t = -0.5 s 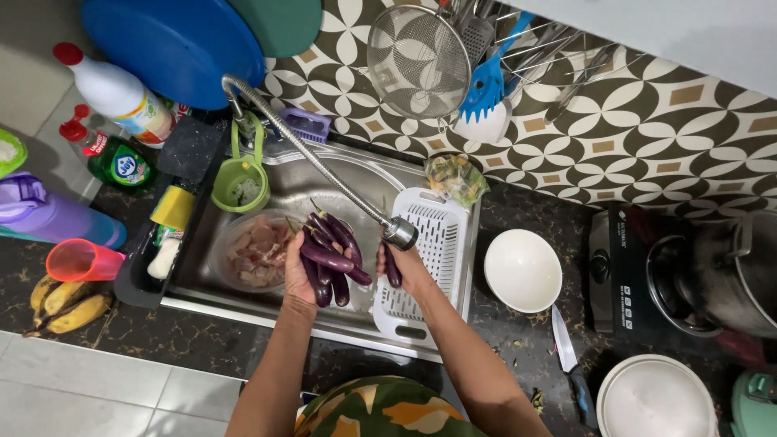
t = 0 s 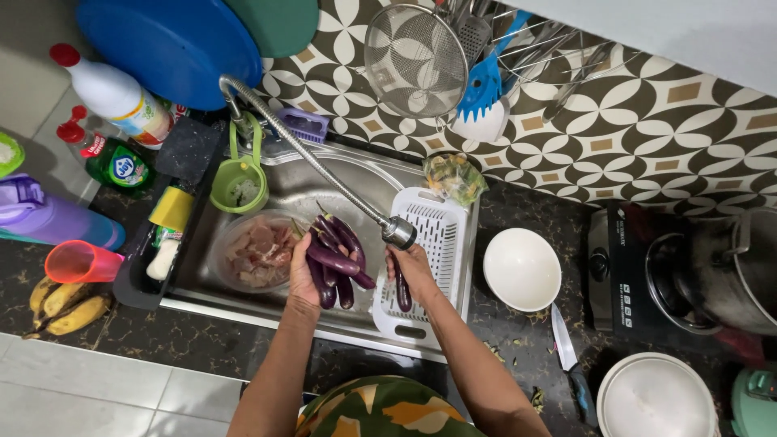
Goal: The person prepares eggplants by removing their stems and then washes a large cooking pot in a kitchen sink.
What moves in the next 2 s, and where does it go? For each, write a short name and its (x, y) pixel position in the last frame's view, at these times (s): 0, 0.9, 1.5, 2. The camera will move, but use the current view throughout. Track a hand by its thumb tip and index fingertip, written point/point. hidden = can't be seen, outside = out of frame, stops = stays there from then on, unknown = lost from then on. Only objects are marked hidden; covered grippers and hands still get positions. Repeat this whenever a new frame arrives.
bunch of purple eggplants: (335, 261) (351, 287) (421, 335) (439, 362)
left hand: (312, 232)/(336, 237) (335, 253)/(350, 261) (435, 282)/(440, 299) (490, 322)/(463, 324)
right hand: (388, 241)/(386, 255) (388, 254)/(385, 262) (448, 284)/(441, 289) (447, 326)/(447, 319)

